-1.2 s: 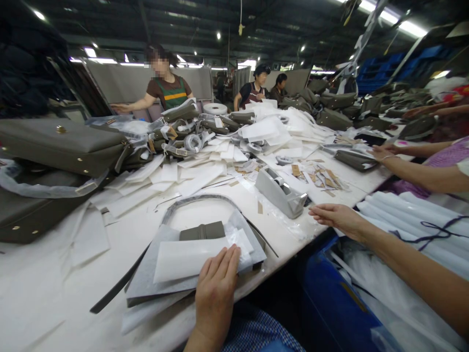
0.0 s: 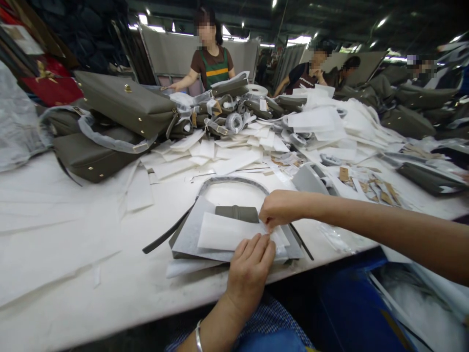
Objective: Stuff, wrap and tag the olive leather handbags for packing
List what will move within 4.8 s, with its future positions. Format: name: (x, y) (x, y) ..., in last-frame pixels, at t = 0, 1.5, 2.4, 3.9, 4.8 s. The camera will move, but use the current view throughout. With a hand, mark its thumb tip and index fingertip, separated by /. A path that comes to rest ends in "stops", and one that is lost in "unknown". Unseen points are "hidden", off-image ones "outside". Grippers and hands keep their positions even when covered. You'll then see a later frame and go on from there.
olive leather handbag wrapped in white foam: (234, 229) (234, 229) (243, 233) (227, 209) (228, 206)
left hand: (270, 253)/(274, 244) (271, 254)/(275, 244) (244, 261)/(256, 239) (210, 249)/(208, 228) (205, 247)/(199, 226)
right hand: (270, 227)/(270, 227) (262, 224)/(251, 200) (279, 250)/(271, 235) (312, 211)/(303, 208) (262, 237)/(267, 213)

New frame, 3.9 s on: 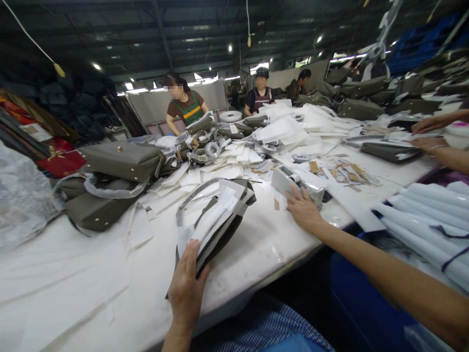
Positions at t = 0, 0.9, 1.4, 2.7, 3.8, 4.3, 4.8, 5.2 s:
olive leather handbag wrapped in white foam: (213, 223) (214, 220) (214, 212) (234, 233) (227, 235) (230, 230) (231, 229) (233, 227)
left hand: (204, 261)/(195, 241) (199, 260)/(188, 242) (198, 250)/(189, 231) (216, 269)/(225, 254) (216, 267)/(224, 251) (218, 270)/(208, 254) (222, 267)/(215, 245) (220, 263)/(214, 240)
right hand: (289, 206)/(283, 205) (251, 240)/(252, 218) (217, 235)/(211, 233) (204, 212)/(207, 212) (187, 216)/(185, 193) (214, 261)/(202, 269) (253, 271)/(239, 263) (245, 271)/(235, 274)

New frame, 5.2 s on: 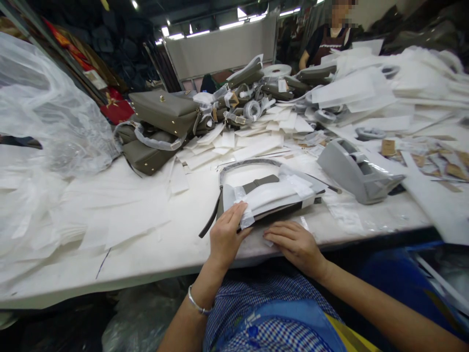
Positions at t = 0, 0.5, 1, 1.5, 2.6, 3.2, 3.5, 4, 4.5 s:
olive leather handbag wrapped in white foam: (267, 197) (269, 182) (270, 192) (268, 191) (263, 192) (263, 192) (263, 192) (266, 190) (267, 191)
strip of clear tape: (270, 239) (259, 245) (259, 257) (255, 253) stops
left hand: (249, 225)/(248, 204) (246, 203)/(245, 180) (252, 221)/(255, 203) (253, 219)/(253, 203) (246, 218)/(256, 204) (248, 218)/(256, 206) (245, 217)/(257, 206) (246, 219)/(254, 204) (248, 220)/(251, 202)
right hand: (276, 239)/(264, 238) (272, 256)/(262, 255) (269, 275)/(263, 273) (256, 219)/(251, 219) (240, 183)/(235, 182) (231, 187)/(239, 185) (231, 183)/(235, 183) (267, 223)/(256, 212) (260, 225)/(252, 224)

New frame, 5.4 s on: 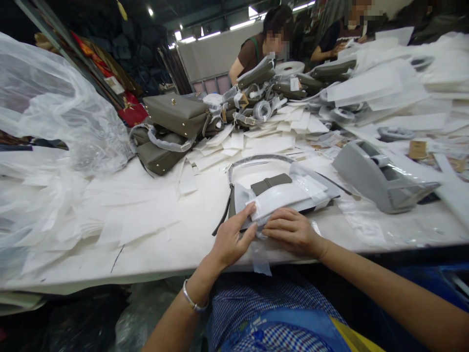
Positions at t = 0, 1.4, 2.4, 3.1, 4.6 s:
strip of clear tape: (259, 255) (259, 255) (259, 255) (275, 253) hidden
left hand: (255, 229)/(257, 206) (266, 226)/(274, 211) (263, 223)/(270, 215) (261, 224)/(270, 215) (258, 223)/(264, 223)
right hand: (271, 235)/(264, 234) (280, 217)/(268, 204) (282, 220)/(267, 207) (286, 256)/(270, 258) (257, 203)/(258, 203)

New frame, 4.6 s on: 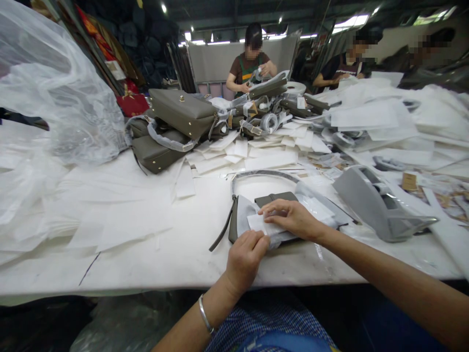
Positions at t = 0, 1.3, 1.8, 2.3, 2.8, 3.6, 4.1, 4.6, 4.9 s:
left hand: (264, 241)/(269, 242) (265, 241)/(272, 231) (266, 242)/(275, 232) (263, 242)/(272, 230) (266, 241)/(273, 230) (265, 240)/(272, 231) (266, 241)/(271, 237) stops
right hand: (265, 219)/(265, 219) (286, 208)/(281, 205) unknown

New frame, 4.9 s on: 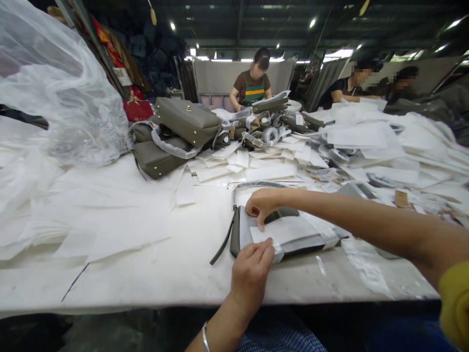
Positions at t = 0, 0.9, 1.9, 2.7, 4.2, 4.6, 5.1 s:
olive leather handbag wrapped in white foam: (282, 229) (283, 228) (285, 229) (280, 226) hidden hidden (285, 246)
brown cardboard hang tag: hidden hidden hidden hidden (415, 191) (463, 183) (397, 248)
left hand: (270, 253)/(275, 250) (271, 253)/(278, 248) (270, 257)/(280, 251) (242, 217)/(231, 210) unknown
right hand: (260, 231)/(259, 217) (260, 220)/(251, 215) (254, 213)/(256, 218) (318, 208)/(316, 204) (426, 192)/(426, 193) outside (431, 208)/(403, 207)

